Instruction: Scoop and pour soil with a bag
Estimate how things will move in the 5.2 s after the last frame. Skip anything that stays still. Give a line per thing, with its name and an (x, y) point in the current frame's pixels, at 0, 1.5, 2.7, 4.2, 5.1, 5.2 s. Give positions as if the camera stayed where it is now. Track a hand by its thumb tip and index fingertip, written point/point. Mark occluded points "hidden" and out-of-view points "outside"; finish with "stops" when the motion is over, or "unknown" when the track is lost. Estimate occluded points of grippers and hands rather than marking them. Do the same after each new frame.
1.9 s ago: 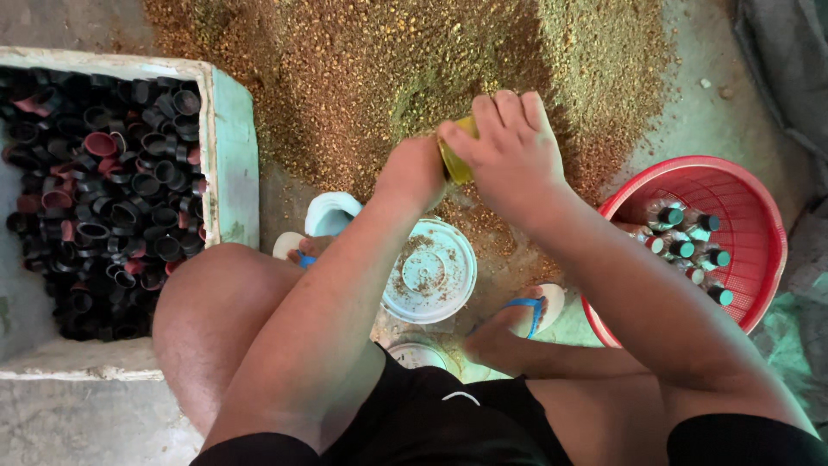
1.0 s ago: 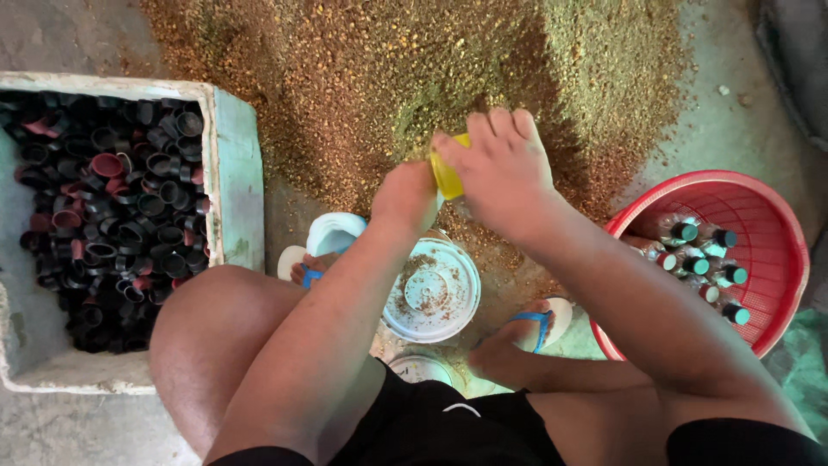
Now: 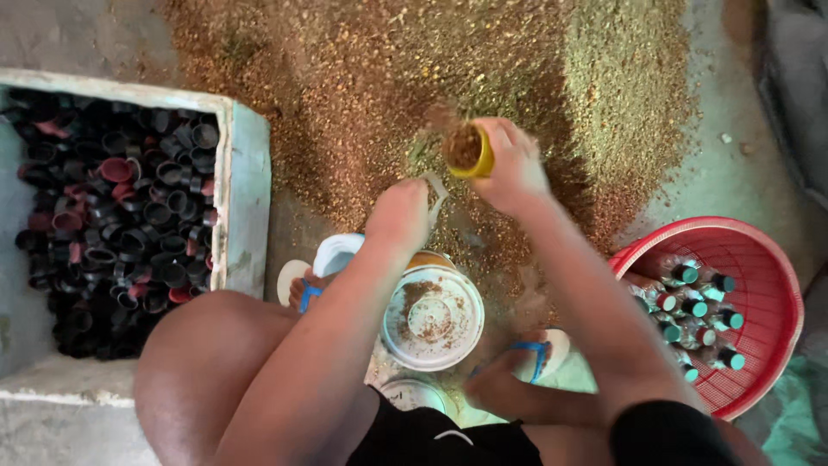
yellow plastic cup: (475, 151) (476, 257) stops
clear plastic bag: (435, 197) (463, 240) (448, 352) (452, 333) (453, 320) (454, 320)
left hand: (426, 208)/(418, 198) (449, 261)/(450, 258) (459, 373)/(450, 361) (460, 378)/(458, 370) (467, 365)/(461, 362) (465, 365)/(464, 360)
right hand: (474, 177)/(473, 127) (467, 241)/(488, 217) (452, 370)/(463, 309) (461, 329)/(465, 331) (469, 305)/(466, 305) (479, 304)/(465, 309)

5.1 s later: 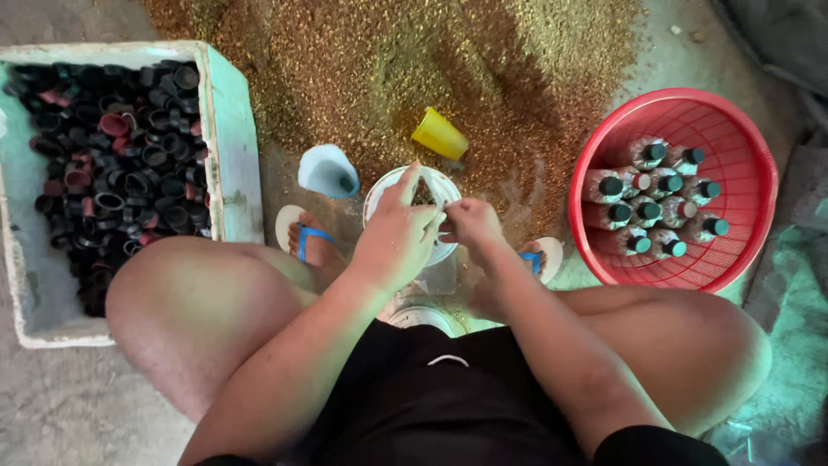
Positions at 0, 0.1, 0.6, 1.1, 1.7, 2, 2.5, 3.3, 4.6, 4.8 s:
clear plastic bag: (430, 207) (429, 204) (433, 206) (434, 214) (438, 207) (421, 219) (420, 216) (415, 208) stops
left hand: (438, 219)/(434, 221) (435, 218)/(436, 218) (436, 215)/(440, 217) (431, 223)/(435, 229) (441, 237)/(441, 235) (444, 237)/(423, 219) (418, 244)/(428, 244) (402, 199)/(397, 192) (390, 197)/(378, 198) (389, 198)/(377, 198)
right hand: (448, 208)/(446, 211) (457, 203)/(444, 211) (443, 216)/(441, 207) (452, 213)/(449, 218) (443, 237)/(447, 218) (441, 232)/(447, 226) (416, 261)/(411, 193) (455, 224)/(454, 224) (445, 201)/(445, 213) (446, 207)/(449, 217)

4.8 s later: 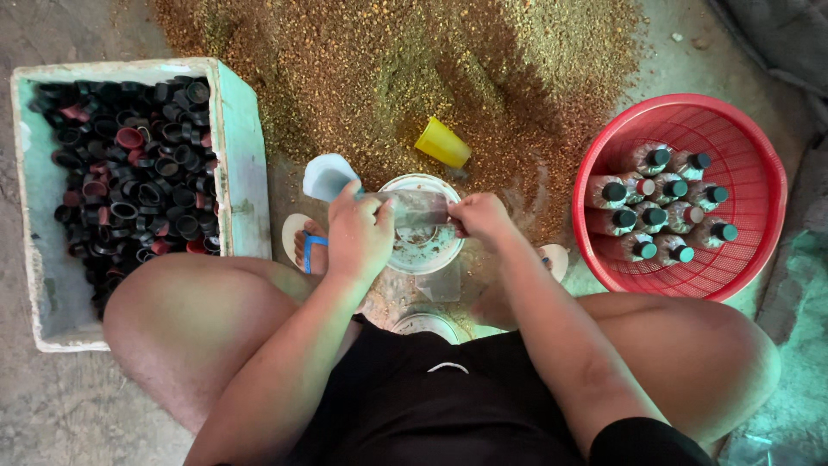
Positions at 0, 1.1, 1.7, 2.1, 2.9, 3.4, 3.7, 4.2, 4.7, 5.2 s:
left hand: (392, 204)/(381, 203) (392, 199)/(384, 207) (402, 209)/(399, 221) (409, 210)/(404, 213) (416, 213)/(406, 220) (412, 205)/(406, 208) (419, 209)/(413, 213) (449, 236)/(435, 220) (412, 193)/(413, 202) (406, 216)/(410, 212)
right hand: (450, 212)/(453, 222) (441, 213)/(442, 206) (445, 214)/(440, 214) (442, 220)/(442, 219) (448, 218)/(445, 224) (439, 216)/(439, 225) (443, 220)/(451, 228) (429, 228)/(430, 188) (406, 232)/(421, 169) (427, 205)/(419, 203)

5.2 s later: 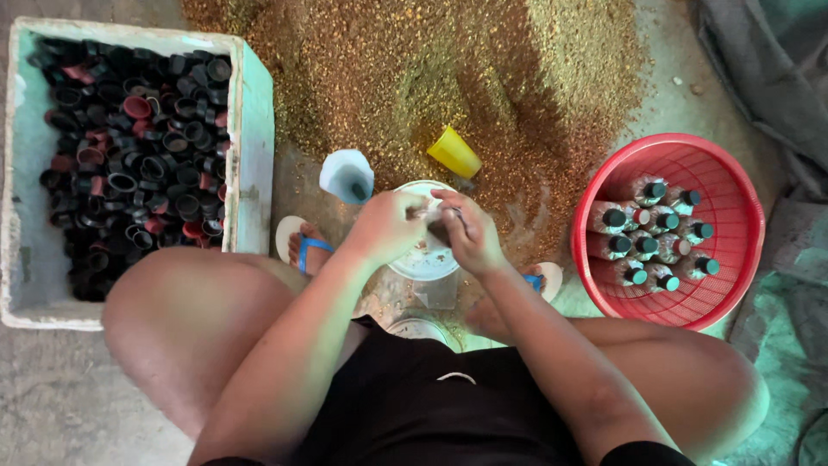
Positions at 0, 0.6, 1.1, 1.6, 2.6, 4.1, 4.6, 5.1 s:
clear plastic bag: (437, 223) (433, 219) (429, 229) (411, 224) (426, 223) (436, 211) (451, 212) (451, 214)
left hand: (426, 219)/(428, 215) (430, 213)/(432, 192) (422, 242)/(423, 230) (409, 236)/(413, 210) (407, 253)/(414, 221) (381, 203)/(379, 219) (449, 194)/(449, 198) (434, 201)/(426, 206)
right hand: (445, 210)/(437, 207) (436, 208)/(430, 207) (423, 208)/(433, 220) (414, 215)/(428, 225) (410, 227)/(425, 214) (425, 200)/(436, 205) (442, 222)/(454, 167) (476, 209)/(474, 196)

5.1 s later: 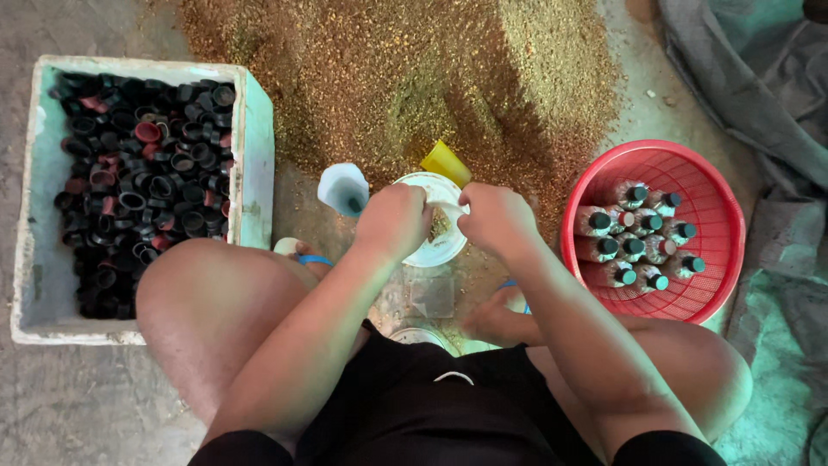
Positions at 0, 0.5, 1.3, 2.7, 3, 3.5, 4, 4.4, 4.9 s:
yellow plastic cup: (445, 164) (445, 164) (468, 158) (467, 165) (457, 162) (445, 155) (484, 143) (458, 185) (458, 185)
clear plastic bag: (441, 220) (423, 204) (433, 192) (443, 177) (443, 174) (436, 177) (426, 181) (419, 174) (416, 189)
left hand: (424, 206)/(417, 213) (421, 202)/(423, 212) (436, 199)/(433, 179) (441, 180)/(439, 175) (441, 180)/(443, 177) (435, 180)/(434, 177) (414, 182)/(428, 166) (409, 176)/(420, 156) (403, 200)/(394, 179)
right hand: (464, 214)/(462, 204) (461, 158)/(455, 167) (458, 171)/(458, 156) (483, 196)/(457, 141) (489, 165)/(454, 147) (477, 156)/(444, 141) (473, 178)/(485, 119) (467, 166)/(462, 145) (437, 182)/(454, 196)

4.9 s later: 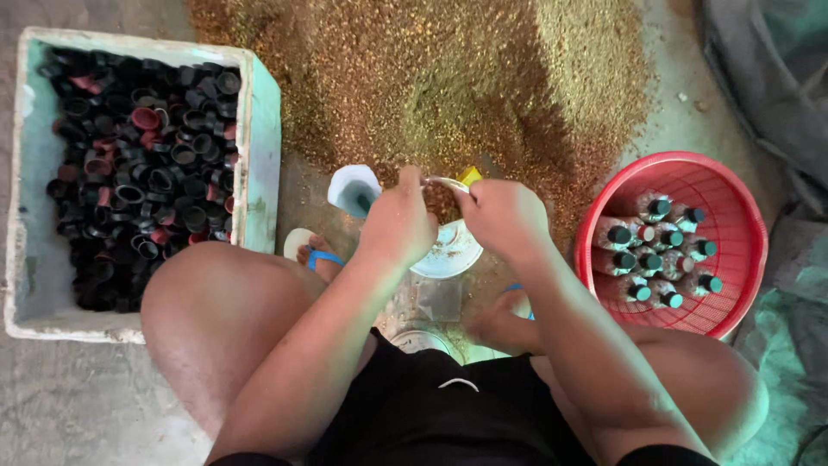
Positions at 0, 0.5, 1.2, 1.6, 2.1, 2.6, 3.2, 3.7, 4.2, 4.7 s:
clear plastic bag: (441, 201) (465, 220) (456, 222) (456, 226) (443, 230) (436, 231) (447, 226) (438, 234) (447, 226) (450, 227)
left hand: (428, 213)/(419, 188) (444, 218)/(434, 198) (450, 231)/(453, 211) (453, 228)/(448, 225) (449, 253)/(437, 204) (431, 257)/(428, 213) (444, 256)/(437, 214) (437, 255)/(434, 224) (409, 240)/(410, 211) (447, 258)/(438, 210)
right hand: (465, 194)/(481, 208) (489, 215)/(502, 230) (437, 244)/(450, 201) (434, 235)/(444, 202) (441, 214)/(434, 217) (448, 199)/(437, 214) (418, 243)/(454, 181) (435, 211)/(430, 222) (461, 187)/(450, 210) (422, 247)/(444, 203)

